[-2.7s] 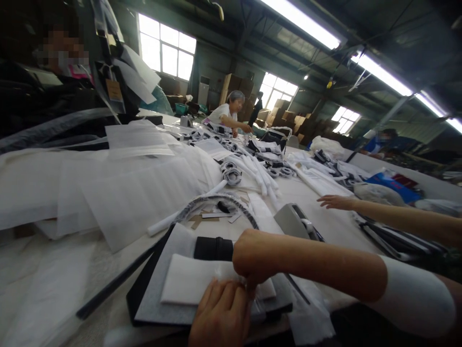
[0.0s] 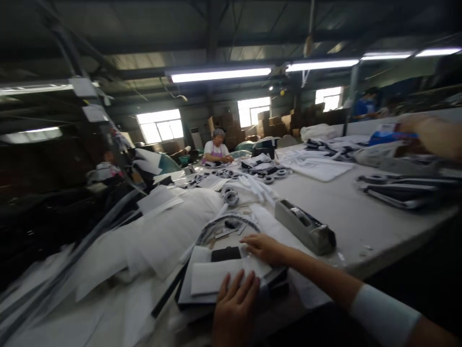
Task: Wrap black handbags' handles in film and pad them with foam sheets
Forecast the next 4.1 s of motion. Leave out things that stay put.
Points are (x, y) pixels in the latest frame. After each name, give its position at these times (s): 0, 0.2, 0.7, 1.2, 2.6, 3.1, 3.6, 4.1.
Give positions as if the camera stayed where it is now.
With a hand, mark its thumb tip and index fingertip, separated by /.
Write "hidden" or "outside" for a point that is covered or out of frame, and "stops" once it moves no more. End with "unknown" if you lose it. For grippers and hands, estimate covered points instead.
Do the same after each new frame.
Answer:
black handbag with white foam padding: (230, 273) (221, 272) (226, 273) (236, 269) (227, 253) (226, 251) (226, 248) (227, 247)
translucent film strip: (258, 268) (253, 266) (251, 267) (254, 269) (242, 239) (243, 235) (242, 230) (241, 230)
translucent film strip: hidden hidden hidden hidden hidden (284, 264) (257, 259) (246, 312)
left hand: (249, 295)/(263, 281) (249, 296)/(257, 278) (200, 306)/(211, 283) (203, 302)/(210, 284) (199, 296)/(196, 269) (202, 291)/(198, 266) stops
right hand: (244, 249)/(239, 244) (251, 265)/(241, 255) (269, 283)/(248, 274) (240, 316)/(232, 315) (264, 297)/(255, 282) (284, 260)/(281, 262) (262, 277)/(256, 279) (236, 298)/(227, 264)

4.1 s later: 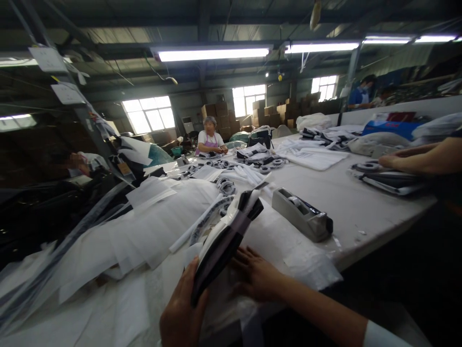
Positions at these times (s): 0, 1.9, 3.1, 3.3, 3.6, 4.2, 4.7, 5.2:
black handbag with white foam padding: (225, 239) (249, 266) (253, 261) (255, 262) (256, 264) stops
translucent film strip: (240, 222) (283, 258) stops
translucent film strip: (246, 304) (229, 218) (227, 259) (231, 267) (234, 272) (245, 304) (239, 274) (238, 273)
left hand: (201, 283)/(194, 259) (229, 303)/(238, 290) (227, 300)/(234, 286) (229, 301)/(232, 290) (231, 305)/(229, 282) (231, 306)/(236, 286) (231, 307)/(235, 285) (233, 297)/(237, 284)
right hand: (235, 289)/(226, 256) (226, 228)/(230, 227) (228, 290)/(217, 296) (238, 304)/(224, 303) (242, 317)/(231, 316) outside (246, 295)/(237, 287) (247, 294)/(239, 287)

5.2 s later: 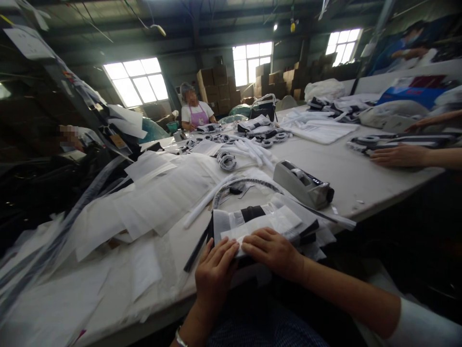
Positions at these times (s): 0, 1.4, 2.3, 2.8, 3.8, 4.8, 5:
translucent film strip: (240, 236) (270, 294) (243, 242) (241, 234) (242, 243) (247, 269) (249, 269)
left hand: (235, 256)/(240, 245) (231, 271)/(245, 253) (237, 267)/(246, 251) (234, 257)/(242, 247) (235, 270)/(245, 258) (234, 262)/(242, 251) (233, 262)/(243, 254)
right hand: (249, 253)/(242, 248) (267, 276)/(260, 281) (248, 259)/(246, 250) (249, 249)/(243, 247) (267, 282)/(253, 275) (253, 296)/(262, 293) (259, 288)/(263, 288)

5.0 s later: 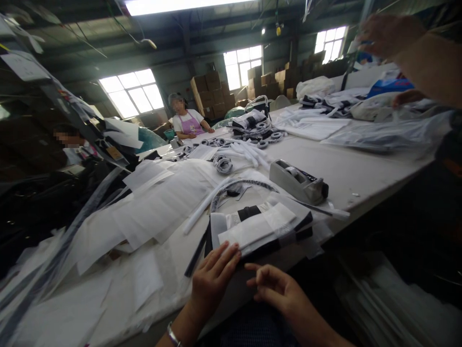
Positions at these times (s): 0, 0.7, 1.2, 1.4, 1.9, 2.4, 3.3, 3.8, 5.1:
translucent film strip: (247, 270) (258, 293) (260, 300) (261, 296) (261, 295) (243, 247) (241, 238) (238, 234) hidden
left hand: (232, 264)/(241, 255) (233, 258)/(242, 248) (236, 265)/(246, 255) (237, 264)/(246, 255) (236, 265)/(246, 255) (236, 264)/(246, 253) (237, 254)/(240, 253) (238, 248)/(229, 237) unknown
right hand: (257, 288)/(261, 287) (258, 294)/(258, 282) (267, 300)/(262, 274) (273, 300)/(261, 278) (267, 286)/(251, 288) (262, 260)/(244, 259) (255, 239)/(245, 243) (249, 233)/(249, 238) (301, 170)/(304, 175)

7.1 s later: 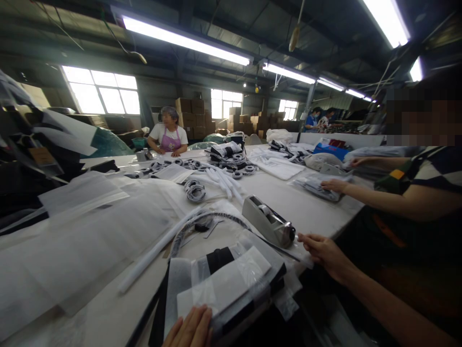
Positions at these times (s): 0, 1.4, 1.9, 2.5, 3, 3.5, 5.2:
black handbag with white foam padding: hidden hidden hidden (211, 294) (209, 294) (208, 293) (224, 286)
piece of clear tape: (297, 241) hidden hidden (197, 340) (197, 312) (198, 308) hidden

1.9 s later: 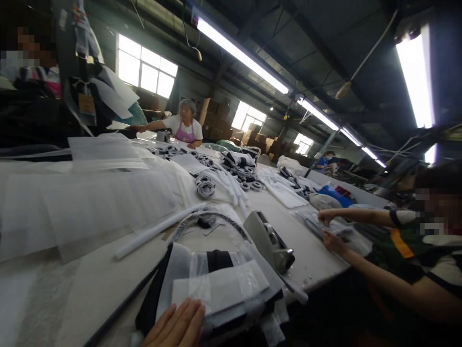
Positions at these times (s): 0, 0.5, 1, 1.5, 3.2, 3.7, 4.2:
black handbag with white foam padding: hidden (210, 292) (209, 291) (210, 289) (220, 289) (212, 291) (218, 288)
translucent film strip: hidden (197, 287) (193, 281) (196, 279) (198, 280) (197, 276) (202, 272)
piece of clear tape: hidden (215, 328) (195, 304) (198, 300) hidden hidden hidden

